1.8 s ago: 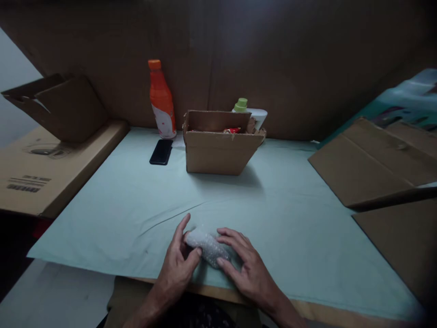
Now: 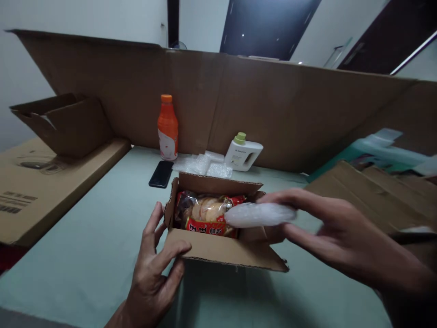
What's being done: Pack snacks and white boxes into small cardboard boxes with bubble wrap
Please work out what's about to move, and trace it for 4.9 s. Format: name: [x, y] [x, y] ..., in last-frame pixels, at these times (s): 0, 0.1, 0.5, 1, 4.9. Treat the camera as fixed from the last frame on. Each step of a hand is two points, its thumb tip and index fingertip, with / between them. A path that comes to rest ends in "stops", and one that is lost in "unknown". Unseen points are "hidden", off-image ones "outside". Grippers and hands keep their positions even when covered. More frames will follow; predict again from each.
small cardboard box with orange-red snack pack: [218, 223] [217, 224] [213, 214] [212, 211] [329, 203]
small cardboard box with white-red snack pouch: [67, 125] [67, 125] [67, 125] [67, 125] [148, 228]
bubble wrap sheet: [259, 215] [249, 224] [243, 222] [243, 222] hidden
left hand: [175, 253]/[191, 247] [175, 253]/[189, 246] [174, 246]/[170, 223] [196, 232]/[185, 210] [102, 252]/[109, 250]
right hand: [276, 220]/[267, 207] [249, 219]/[250, 220] [252, 223]/[246, 214] [247, 241]/[245, 223] [191, 261]/[193, 223]

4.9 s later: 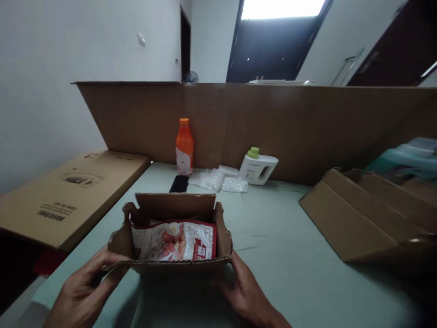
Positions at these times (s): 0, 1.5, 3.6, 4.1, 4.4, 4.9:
small cardboard box with white-red snack pouch: [174, 239] [216, 219] [216, 219] [204, 218] [230, 196] [230, 197]
bubble wrap sheet: [234, 185] [241, 181] [266, 208] [307, 215] [307, 215] [292, 239]
left hand: [134, 260]/[138, 260] [170, 253]/[166, 245] unknown
right hand: [212, 278]/[212, 238] [240, 182]/[237, 173] [259, 227]/[254, 216] unknown

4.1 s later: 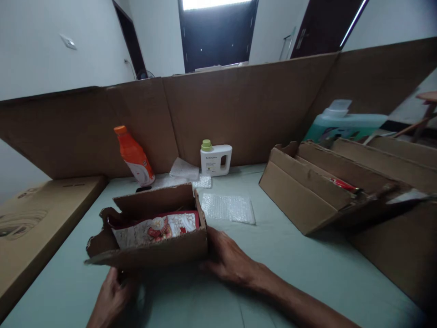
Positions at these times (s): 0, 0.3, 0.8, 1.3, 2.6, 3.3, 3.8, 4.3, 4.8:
small cardboard box with white-red snack pouch: [154, 232] [176, 199] [181, 199] [181, 199] [185, 212] [186, 198] [182, 194] stops
bubble wrap sheet: [229, 208] [229, 208] [237, 229] [178, 319] [195, 291] [195, 291] [195, 294] outside [181, 300]
left hand: [136, 266]/[132, 258] [162, 228]/[157, 218] [153, 262]/[147, 241] [177, 307]/[160, 263] [157, 252]/[151, 231] [164, 242]/[157, 216] [146, 289]/[147, 280] [173, 265]/[184, 240] outside/[173, 326]

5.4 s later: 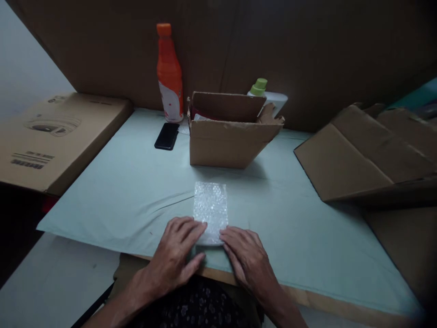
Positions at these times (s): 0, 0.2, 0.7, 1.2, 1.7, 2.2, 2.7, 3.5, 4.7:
small cardboard box with white-red snack pouch: [229, 132] [229, 132] [229, 132] [229, 132] [235, 130] [233, 123] [236, 118] [199, 165] outside
bubble wrap sheet: [210, 214] [208, 224] [206, 238] [206, 245] [281, 158] [224, 137] [216, 150] [201, 173] hidden
left hand: [199, 247]/[207, 224] [197, 237]/[204, 219] [195, 243]/[204, 223] [193, 238]/[198, 209] [211, 141]/[222, 121] [212, 142]/[220, 140] [200, 136]/[200, 109] [171, 197]/[159, 177] [371, 289]/[373, 237]
right hand: [228, 243]/[218, 239] [231, 241]/[226, 232] [220, 243]/[212, 234] [218, 243]/[215, 238] [305, 165]/[303, 157] [237, 132]/[235, 136] [290, 104]/[286, 108] [234, 195]/[235, 176] outside

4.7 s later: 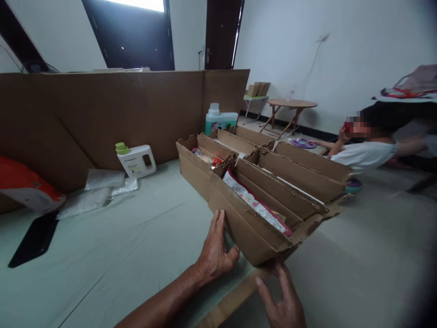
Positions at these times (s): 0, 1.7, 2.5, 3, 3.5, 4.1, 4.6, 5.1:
small cardboard box with white-red snack pouch: [263, 214] [253, 213] stops
bubble wrap sheet: hidden hidden hidden [208, 157] [183, 224] [178, 238] [202, 218] [132, 248]
bubble wrap sheet: hidden [117, 180] [87, 192] stops
left hand: [235, 251]/[222, 211] [165, 272]/[174, 258] [153, 271]/[165, 256] [156, 244]/[160, 234] [184, 231]/[182, 214] [182, 242]/[174, 228] [202, 239]/[197, 227] [123, 251]/[119, 232]
right hand: [260, 276]/[268, 256] [110, 181]/[110, 177] [196, 158]/[197, 155] [202, 151]/[201, 151] [254, 162]/[250, 164] [246, 173]/[253, 173] [212, 164]/[215, 176] [213, 134]/[214, 131]

